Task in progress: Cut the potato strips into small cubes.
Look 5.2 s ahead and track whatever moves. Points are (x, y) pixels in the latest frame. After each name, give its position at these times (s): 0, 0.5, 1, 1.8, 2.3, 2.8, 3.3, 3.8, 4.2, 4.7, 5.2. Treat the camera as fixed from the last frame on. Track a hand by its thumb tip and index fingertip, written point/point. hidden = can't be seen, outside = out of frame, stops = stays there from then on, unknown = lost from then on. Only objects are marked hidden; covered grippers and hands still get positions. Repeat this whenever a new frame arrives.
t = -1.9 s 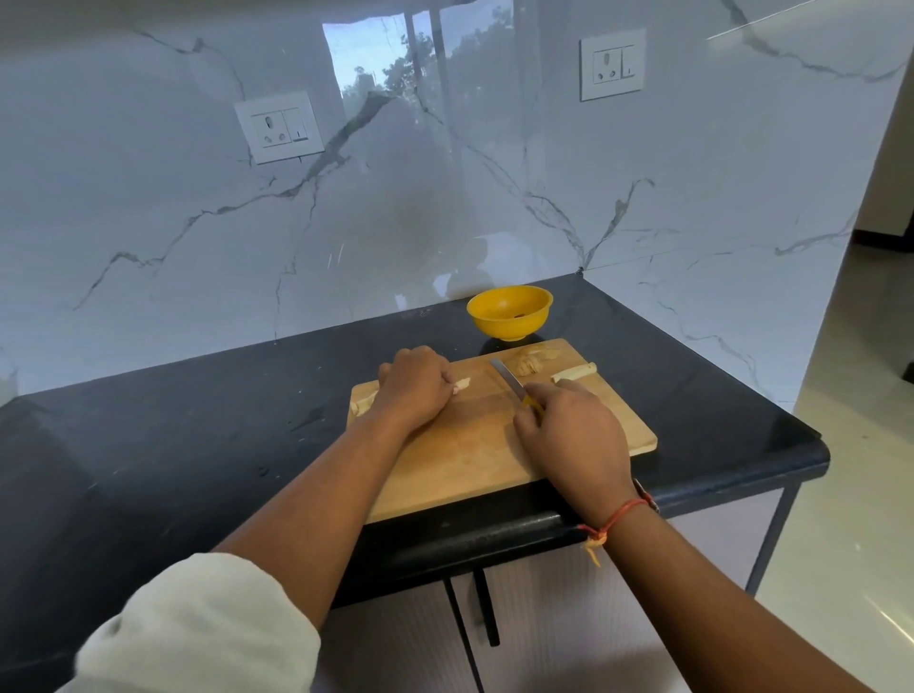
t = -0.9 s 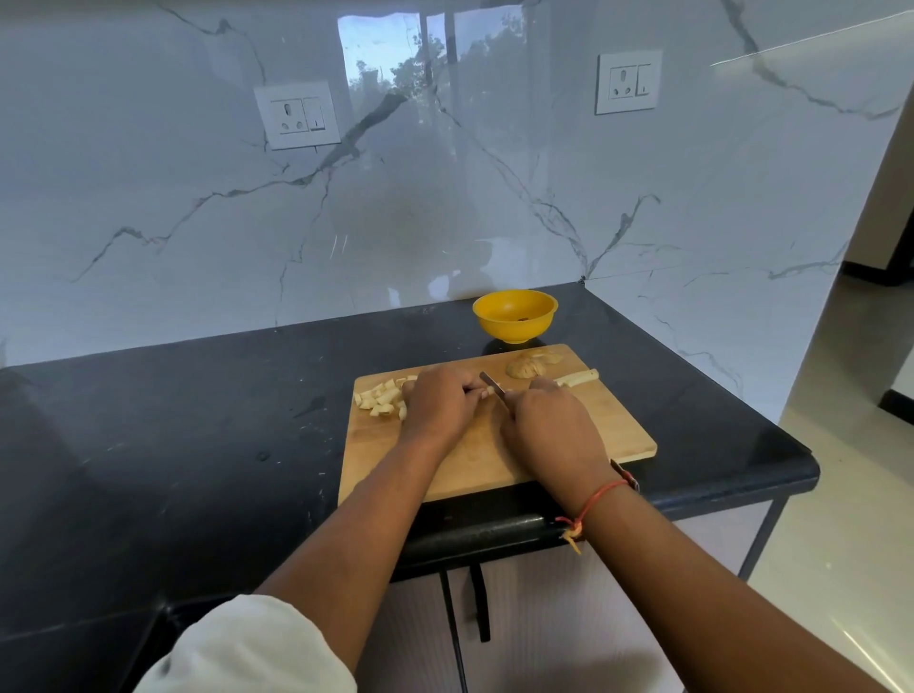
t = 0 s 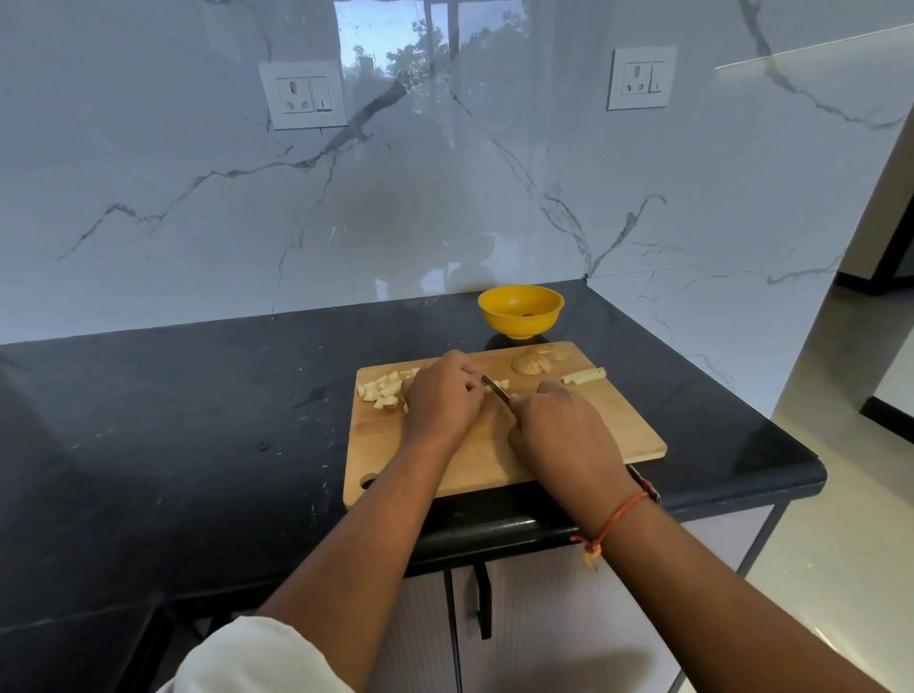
small knife with yellow handle: (507, 400) (511, 401) (506, 411) (539, 389) (547, 379) (612, 361) (603, 362) (536, 378) (524, 398) (515, 398) (514, 401)
pale potato strip: (581, 374) (581, 374) (581, 374) (581, 374) (581, 374) (583, 371) (566, 377) (495, 385) stops
left hand: (476, 378)/(475, 370) (471, 380)/(471, 362) (471, 381)/(464, 364) (494, 389)/(506, 390) (467, 379)/(464, 391) (584, 379)/(573, 395) (560, 371)/(557, 373) (496, 381)/(496, 392) (490, 381)/(499, 386) (489, 381)/(496, 385) (480, 382)/(490, 394)
right hand: (515, 400)/(504, 400) (522, 405)/(505, 397) (511, 416)/(503, 408) (541, 393)/(538, 377) (557, 386)/(553, 375) (612, 377)/(599, 384) (603, 372)/(591, 376) (543, 389)/(537, 363) (531, 407)/(518, 386) (521, 395)/(507, 387) (525, 405)/(508, 394)

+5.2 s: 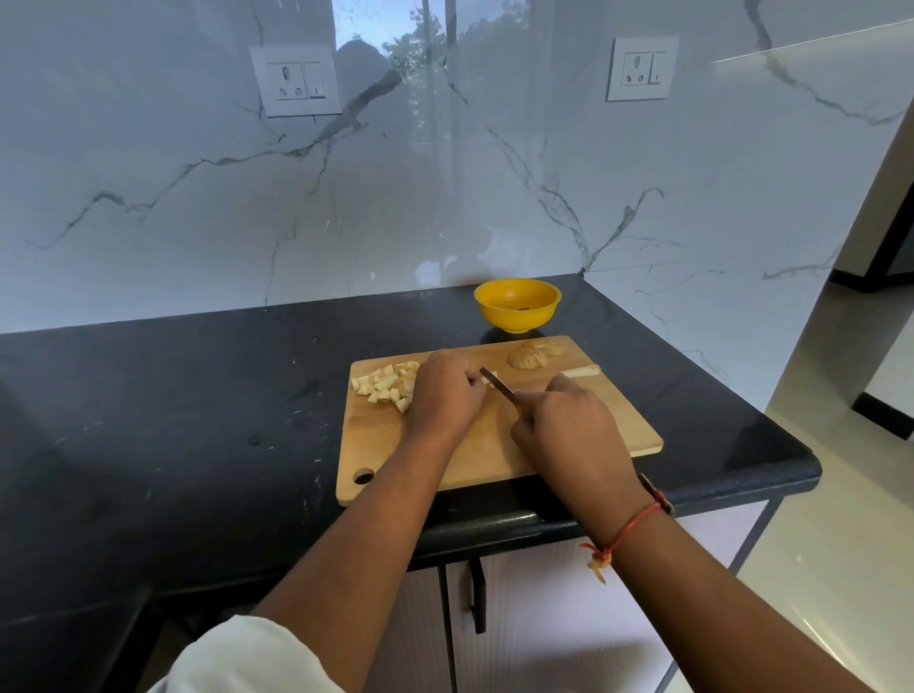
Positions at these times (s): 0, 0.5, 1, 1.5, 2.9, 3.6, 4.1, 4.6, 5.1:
small knife with yellow handle: (510, 396) (512, 397) (500, 396) (500, 395) (555, 376) (613, 350) (570, 360) (527, 389) (516, 392)
pale potato strip: (580, 372) (580, 372) (580, 372) (580, 372) (580, 372) (578, 368) (495, 378) (491, 379) (488, 380)
left hand: (476, 376)/(485, 388) (478, 373)/(481, 381) (470, 377)/(472, 369) (469, 374)/(476, 380) (435, 381)/(440, 409) (581, 374)/(582, 389) (503, 373)/(503, 384) (488, 373)/(498, 378) (486, 374)/(494, 381)
right hand: (521, 399)/(504, 388) (522, 401)/(507, 391) (508, 398)/(497, 393) (507, 393)/(500, 393) (557, 382)/(560, 393) (615, 365)/(599, 383) (573, 370)/(564, 385) (532, 397)/(531, 404) (521, 388)/(519, 390)

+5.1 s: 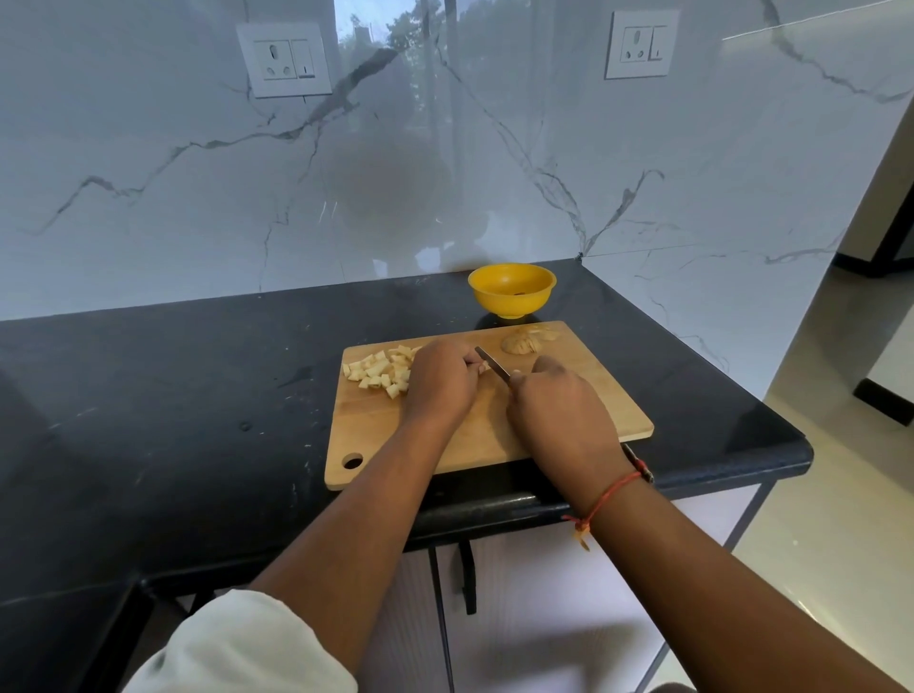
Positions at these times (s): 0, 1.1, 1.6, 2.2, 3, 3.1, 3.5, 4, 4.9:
small knife with yellow handle: (507, 377) (497, 375) (510, 372) (496, 383) (536, 359) (538, 361) (565, 350) (582, 339) (580, 340)
left hand: (478, 359)/(486, 366) (469, 360)/(468, 352) (462, 360)/(462, 348) (461, 356)/(458, 347) (481, 366)/(489, 376) (451, 367)/(457, 388) (502, 350)/(498, 337) (548, 336)/(535, 344) (542, 332)/(545, 328)
right hand: (512, 373)/(511, 375) (507, 373)/(508, 389) (522, 381)/(511, 377) (506, 386)/(499, 387) (546, 364)/(543, 353) (546, 366)/(542, 358) (574, 361)/(562, 376) (590, 353)/(575, 370) (591, 351)/(573, 358)

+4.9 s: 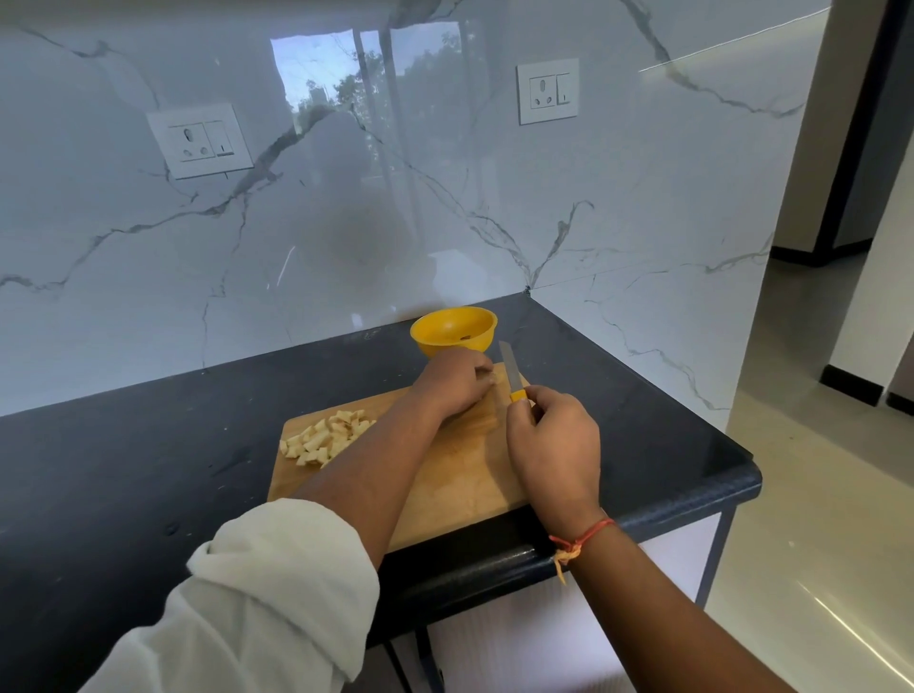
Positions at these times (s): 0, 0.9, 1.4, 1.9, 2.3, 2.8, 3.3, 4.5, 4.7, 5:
small knife with yellow handle: (516, 387) (509, 392) (507, 394) (505, 394) (505, 395) (490, 403) (477, 411) (468, 441) (466, 429) (451, 436)
curved potato piece: hidden (457, 402) (455, 406) (448, 402) (437, 408) (408, 398) (437, 425) (428, 422) stops
left hand: (487, 377)/(492, 372) (456, 408)/(460, 380) (456, 409)/(463, 377) (446, 407)/(453, 383) (427, 412)/(433, 416) (401, 407)/(404, 401) (426, 422)/(430, 429) stops
right hand: (527, 398)/(512, 406) (519, 400)/(508, 404) (515, 400)/(508, 401) (515, 400)/(507, 400) (514, 401)/(507, 400) (499, 407)/(493, 417) (482, 416)/(479, 401) (476, 443)/(466, 437) (478, 440)/(469, 435) (457, 440)/(456, 441)

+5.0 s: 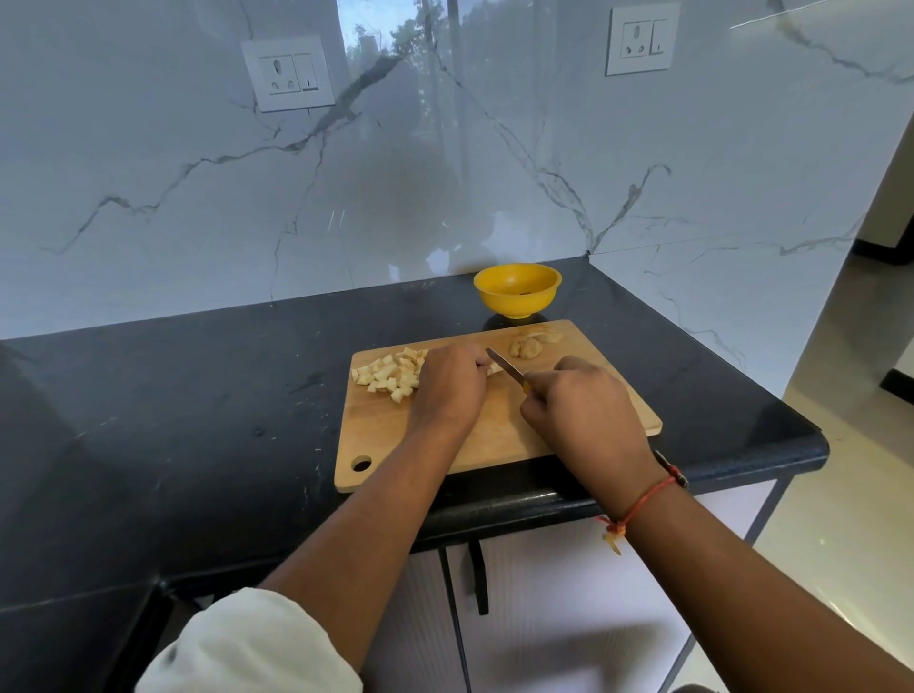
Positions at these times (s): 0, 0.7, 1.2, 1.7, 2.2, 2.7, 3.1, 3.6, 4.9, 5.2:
small knife with yellow handle: (518, 377) (533, 375) (506, 377) (518, 394) (546, 344) (555, 352) (551, 356) (549, 358) (526, 369) (520, 374)
curved potato piece: (451, 373) (451, 373) (451, 373) (451, 373) (451, 373) (451, 373) (451, 373) (451, 373) (492, 363) (489, 363)
left hand: (486, 364)/(496, 377) (480, 361)/(485, 358) (479, 363)/(474, 348) (481, 362)/(472, 344) (498, 359)/(511, 368) (517, 370)/(530, 375) (447, 347)/(459, 347) (456, 351)/(475, 355) (490, 357)/(496, 362) (489, 357)/(494, 367)
right hand: (525, 381)/(521, 383) (542, 384)/(539, 391) (507, 373)/(509, 379) (530, 394)/(523, 398) (554, 357)/(549, 343) (563, 359)/(561, 345) (558, 359)/(555, 349) (557, 360)/(553, 350) (532, 373)/(528, 358) (525, 379)/(523, 382)

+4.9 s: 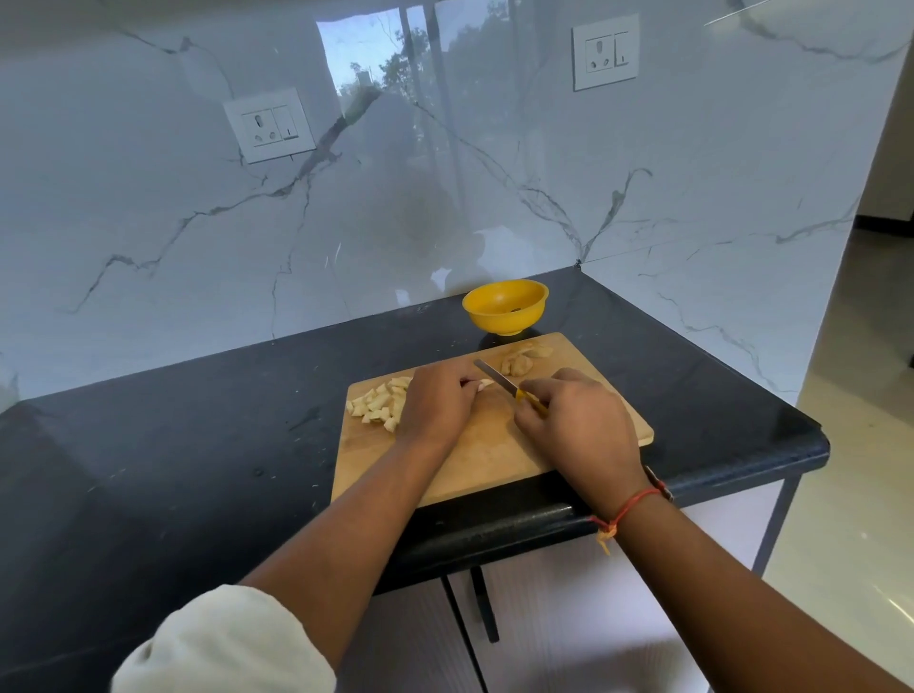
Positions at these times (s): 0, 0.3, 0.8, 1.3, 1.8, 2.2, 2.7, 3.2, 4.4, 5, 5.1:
small knife with yellow handle: (513, 389) (508, 394) (507, 401) (500, 399) (495, 401) (513, 394) (508, 389) (492, 398) (530, 379) (543, 369) (542, 369)
left hand: (480, 378)/(486, 382) (478, 378)/(484, 387) (478, 378)/(484, 387) (466, 376)/(477, 387) (465, 375)/(475, 386) (455, 373)/(466, 374) (468, 375)/(470, 372) (466, 378)/(461, 368) (464, 382)/(477, 398) (507, 374)/(516, 352) (509, 371)/(521, 352)
right hand: (517, 392)/(514, 377) (512, 398)/(513, 401) (515, 399)/(517, 405) (510, 401)/(510, 408) (505, 397)/(510, 413) (529, 398)/(530, 408) (513, 389)/(509, 375) (494, 395)/(503, 407) (535, 381)/(536, 372) (550, 375)/(548, 376) (550, 375)/(548, 380)

